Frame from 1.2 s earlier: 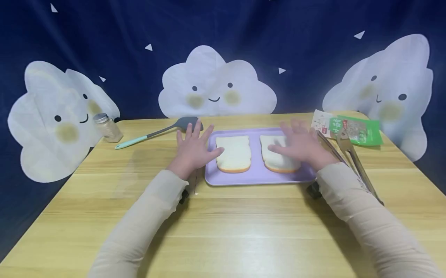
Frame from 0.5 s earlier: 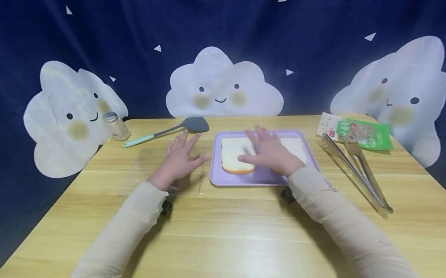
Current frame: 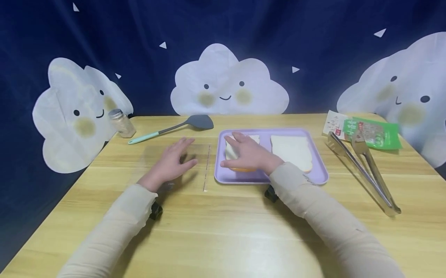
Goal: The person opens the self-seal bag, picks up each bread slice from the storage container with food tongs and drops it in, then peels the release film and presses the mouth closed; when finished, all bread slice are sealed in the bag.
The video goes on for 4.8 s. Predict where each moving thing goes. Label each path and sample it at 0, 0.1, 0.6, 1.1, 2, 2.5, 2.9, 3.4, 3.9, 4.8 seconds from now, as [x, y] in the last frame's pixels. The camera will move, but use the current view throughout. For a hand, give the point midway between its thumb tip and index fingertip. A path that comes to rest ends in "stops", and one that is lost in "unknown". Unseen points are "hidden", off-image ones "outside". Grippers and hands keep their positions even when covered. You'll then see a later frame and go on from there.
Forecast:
left hand: [194, 150] [193, 150] [188, 158] [192, 160] [195, 165] [191, 166] [187, 168] [185, 170] [181, 163] [176, 152]
right hand: [222, 149] [219, 150] [205, 157] [199, 162] [201, 166] [201, 165] unknown

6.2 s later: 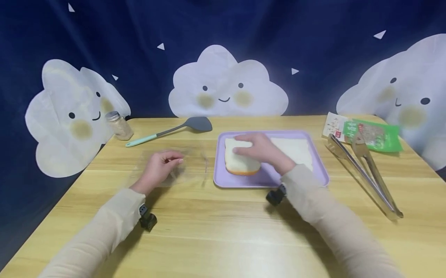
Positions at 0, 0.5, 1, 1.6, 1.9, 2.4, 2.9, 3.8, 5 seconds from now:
metal food tongs: [365, 172] [365, 172] [365, 172] [367, 171] [366, 170] [363, 162] [348, 158] [309, 166] [288, 169]
right hand: [232, 143] [311, 136] [364, 148] [366, 164] [368, 166] [367, 160] [348, 156] [308, 164] [287, 167]

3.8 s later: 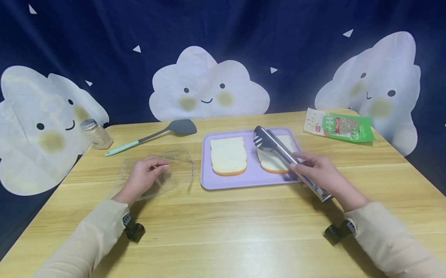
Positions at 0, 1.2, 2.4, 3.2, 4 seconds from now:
metal food tongs: [292, 163] [273, 167] [260, 162] [255, 161] [276, 145]
white bread slice: [229, 156] [229, 156] [222, 151] [220, 147] [245, 137]
right hand: [291, 160] [272, 164] [258, 161] [253, 159] [277, 149]

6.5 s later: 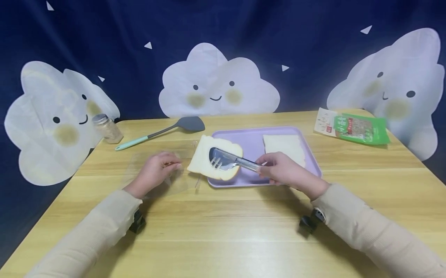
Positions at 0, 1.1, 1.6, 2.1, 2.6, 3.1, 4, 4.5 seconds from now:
metal food tongs: [248, 164] [237, 170] [239, 170] [231, 169] [225, 168] [222, 168] [216, 173] [213, 172]
white bread slice: [215, 158] [199, 168] [200, 169] [192, 168] [188, 164] [187, 165] [184, 171] [183, 172]
left hand: [179, 165] [176, 163] [175, 161] [175, 161] [175, 159] stops
right hand: [256, 170] [239, 172] [240, 172] [231, 171] [226, 170] [223, 171] [218, 175] [216, 173]

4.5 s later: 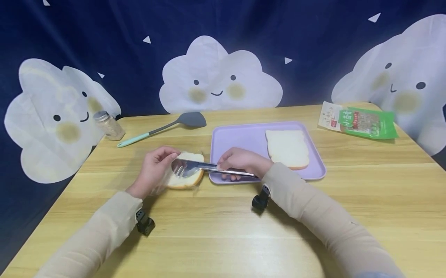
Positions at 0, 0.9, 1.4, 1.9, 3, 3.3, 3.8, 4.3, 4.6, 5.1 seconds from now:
metal food tongs: [214, 169] [229, 167] [222, 167] [221, 166] [217, 167] [219, 167] [212, 167] [215, 168] [209, 168] [210, 168]
white bread slice: [183, 170] [183, 165] [177, 165] [176, 164] [172, 166] [173, 165] [165, 167] [169, 165] [162, 165] [165, 166]
right hand: [217, 170] [230, 167] [224, 168] [222, 167] [219, 169] [220, 168] [215, 169] [216, 168] [212, 171] [212, 171]

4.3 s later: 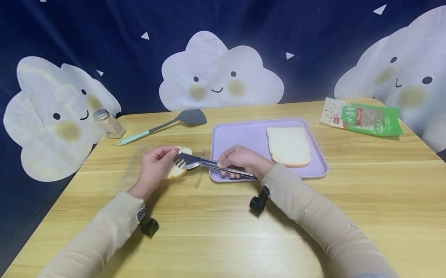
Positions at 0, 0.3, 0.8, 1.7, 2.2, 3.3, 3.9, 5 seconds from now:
metal food tongs: [215, 166] [209, 166] [210, 167] [209, 167] [213, 167] [210, 167] [201, 167] [208, 168]
white bread slice: [169, 164] [162, 164] [164, 165] [163, 166] [165, 164] [162, 165] [155, 162] [163, 163]
left hand: [175, 151] [178, 150] [174, 148] [178, 149] [175, 149] [178, 149] [177, 146] [176, 162]
right hand: [216, 167] [212, 169] [212, 169] [211, 170] [215, 167] [211, 169] [206, 171] [210, 170]

